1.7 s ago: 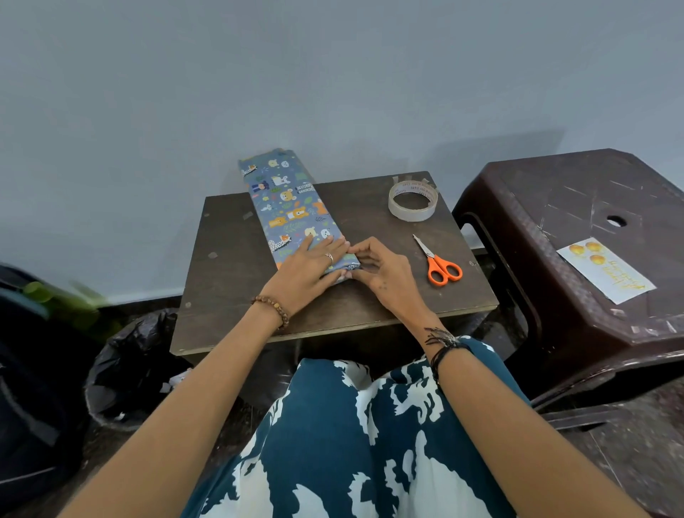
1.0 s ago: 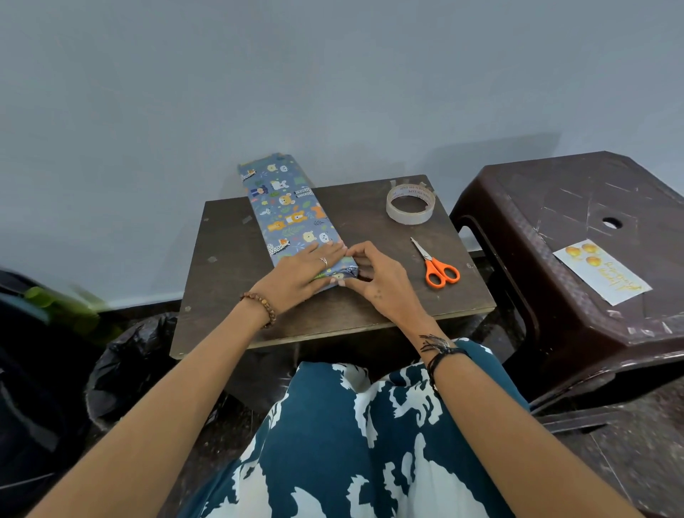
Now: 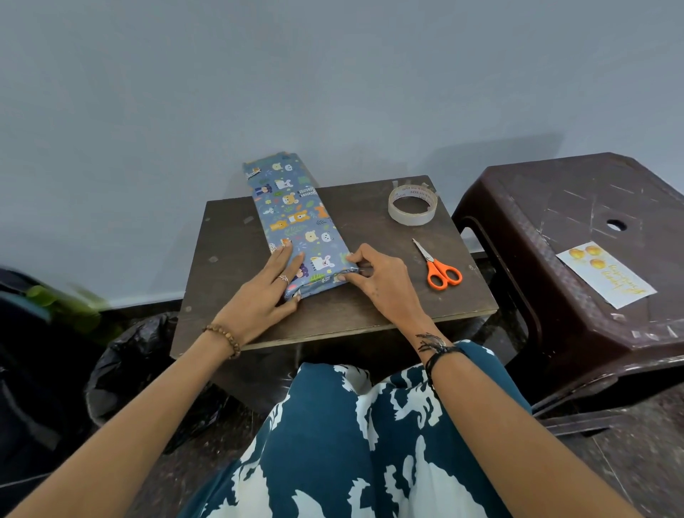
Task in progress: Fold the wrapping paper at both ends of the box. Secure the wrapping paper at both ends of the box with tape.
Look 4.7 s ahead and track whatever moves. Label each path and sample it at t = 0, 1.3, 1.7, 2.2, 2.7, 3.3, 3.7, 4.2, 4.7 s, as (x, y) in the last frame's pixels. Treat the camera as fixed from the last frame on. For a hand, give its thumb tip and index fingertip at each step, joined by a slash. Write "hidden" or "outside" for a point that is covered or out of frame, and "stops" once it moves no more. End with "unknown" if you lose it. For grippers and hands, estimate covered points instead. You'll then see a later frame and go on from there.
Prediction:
long box in blue cartoon wrapping paper: (296, 219) (294, 217) (297, 213) (297, 214) (294, 212) (295, 212) (295, 213) (299, 205) (340, 202)
small piece of clear tape: (395, 183) (395, 183) (395, 183) (396, 180) (392, 183) (388, 179) (380, 164) (395, 163) (422, 124)
left hand: (301, 294)/(300, 245) (350, 272)/(345, 244) (350, 268)/(346, 218) (355, 259)/(358, 206) (355, 259)/(358, 207) (356, 258)/(359, 207) (353, 261)/(355, 225) (362, 231)/(365, 205) (395, 151)/(388, 129)
right hand: (342, 274)/(352, 263) (351, 274)/(349, 264) (393, 224)/(382, 219) (401, 177)/(397, 178) (396, 181)/(395, 185) (396, 171)/(392, 180) (392, 161)/(386, 169) (407, 159)/(392, 162) (436, 126)/(432, 117)

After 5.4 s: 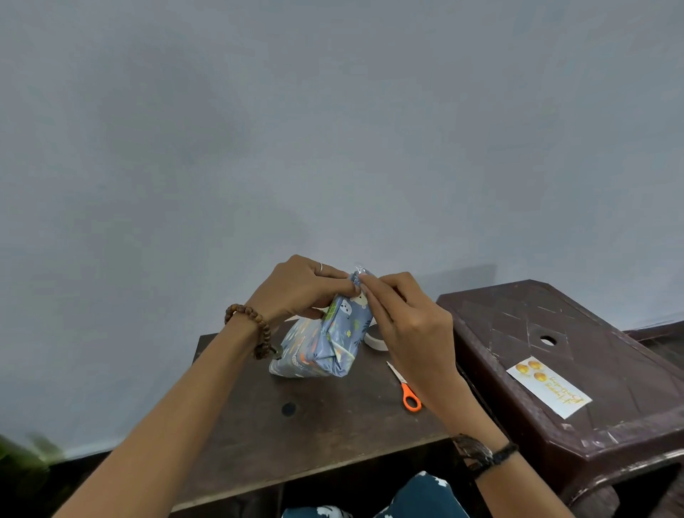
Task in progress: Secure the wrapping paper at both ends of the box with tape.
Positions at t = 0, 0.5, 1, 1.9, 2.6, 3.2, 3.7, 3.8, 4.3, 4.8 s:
long box in blue cartoon wrapping paper: (318, 334) (319, 334) (318, 330) (315, 330) (313, 331) (272, 348) (269, 360) stops
small piece of clear tape: hidden hidden hidden hidden hidden hidden hidden hidden (381, 311) (380, 295)
left hand: (358, 287)/(360, 282) (356, 283)/(356, 277) (352, 282)/(353, 272) (345, 278)/(337, 263) (345, 278)/(338, 263) (325, 389)/(320, 335) (349, 375)/(347, 343) (358, 355)/(358, 331) (365, 332)/(372, 332) (370, 331)/(377, 335)
right hand: (375, 282)/(367, 271) (371, 280)/(362, 277) (372, 301)/(356, 285) (364, 274)/(349, 255) (350, 265)/(339, 274) (344, 346)/(332, 341) (365, 322)/(359, 322) (377, 306)/(371, 309) (382, 308)/(382, 313) (384, 292)/(382, 295)

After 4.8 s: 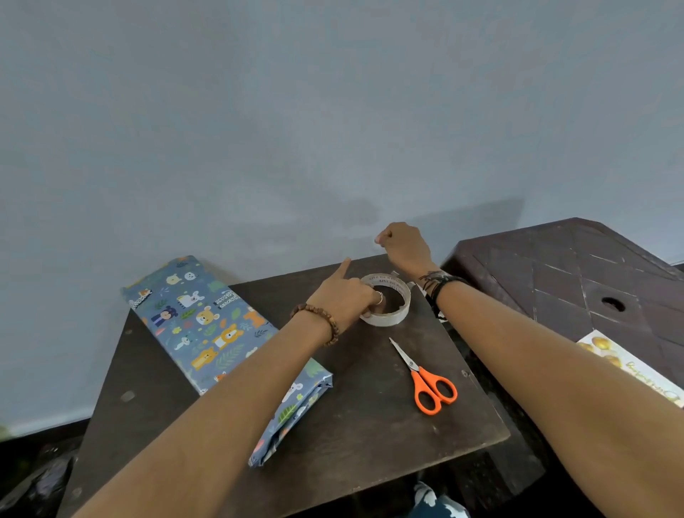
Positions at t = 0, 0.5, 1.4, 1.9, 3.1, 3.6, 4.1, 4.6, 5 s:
long box in blue cartoon wrapping paper: (222, 342) (222, 342) (182, 387) (176, 407) stops
small piece of clear tape: (378, 244) (367, 253) (347, 392) (351, 364) (334, 366) (326, 372) hidden hidden hidden
left hand: (365, 295)/(374, 300) (326, 326)/(335, 318) (305, 401)/(298, 361) (303, 414)/(321, 351) (309, 409)/(322, 346) (306, 410)/(320, 350) (302, 407)/(320, 350) (302, 412)/(320, 350) (301, 405)/(322, 343)
right hand: (384, 239)/(381, 242) (377, 247)/(359, 251) (366, 387)/(348, 399) (366, 359)/(351, 368) (344, 354)/(331, 363) (334, 365)/(330, 384) (275, 435)/(321, 378) (343, 369)/(340, 363) (308, 377)/(325, 361)

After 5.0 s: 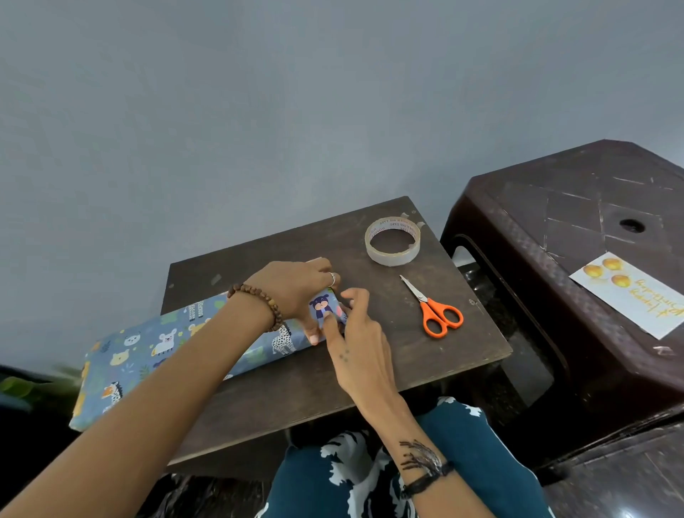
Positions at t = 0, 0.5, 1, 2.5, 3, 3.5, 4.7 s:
long box in blue cartoon wrapping paper: (214, 341) (221, 335) (274, 309) (293, 305) (289, 314) (283, 325) (272, 323)
left hand: (320, 335)/(336, 283) (301, 363)/(310, 267) (269, 341)/(250, 307) (257, 313)/(259, 266) (259, 382)/(273, 346) (273, 429)/(280, 396) (278, 402)/(277, 407)
right hand: (323, 310)/(337, 297) (359, 301)/(366, 277) (346, 312)/(338, 310) (316, 292)/(325, 295) (370, 334)/(345, 320) (376, 371)/(346, 354) (360, 362)/(350, 357)

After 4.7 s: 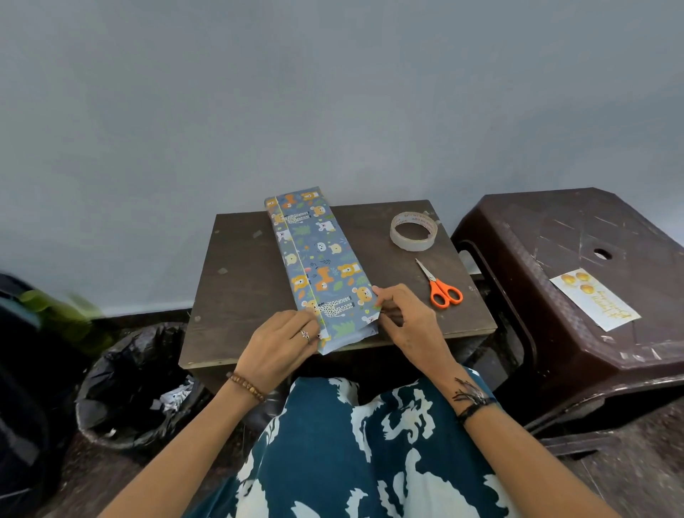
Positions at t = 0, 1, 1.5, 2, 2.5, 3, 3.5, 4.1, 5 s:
long box in blue cartoon wrapping paper: (320, 266) (317, 265) (316, 264) (314, 262) (314, 259) (312, 249) (313, 242) stops
left hand: (317, 324)/(315, 328) (310, 338)/(315, 332) (327, 347)/(317, 332) (329, 347)/(317, 334) (310, 347)/(322, 332) (304, 322)/(303, 308) (345, 316)/(338, 293) (344, 297)/(347, 284) (336, 300)/(354, 289)
right hand: (379, 312)/(373, 305) (380, 310)/(372, 310) (379, 312)/(370, 307) (380, 322)/(370, 307) (381, 321)/(370, 305) (363, 308)/(363, 293) (365, 296)/(365, 293) (370, 297)/(372, 289) (366, 297)/(371, 300)

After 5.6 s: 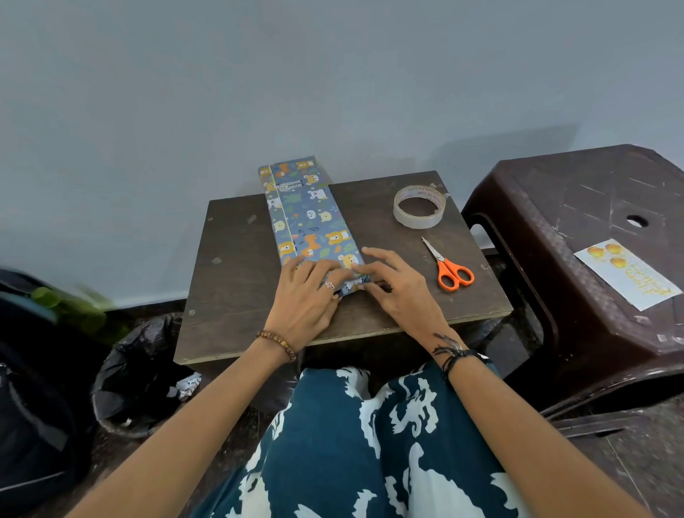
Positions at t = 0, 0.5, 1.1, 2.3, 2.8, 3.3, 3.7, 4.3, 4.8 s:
small piece of clear tape: (447, 194) (447, 194) (447, 194) hidden (442, 202) (438, 217) (434, 221) (371, 272) (369, 267)
left hand: (337, 291)/(345, 269) (345, 280)/(342, 269) (353, 280)/(346, 269) (356, 285)/(348, 264) (356, 282)/(351, 264) (358, 283)/(350, 263) (358, 281)/(349, 261) (357, 279)/(349, 257) (358, 270)/(350, 258)
right hand: (363, 283)/(354, 265) (367, 280)/(355, 265) (368, 279)/(356, 262) (429, 209)/(418, 205) (451, 199)/(430, 201) (437, 214)/(437, 217) (437, 220)/(434, 220) (375, 276)/(375, 272) (372, 268)/(373, 268)

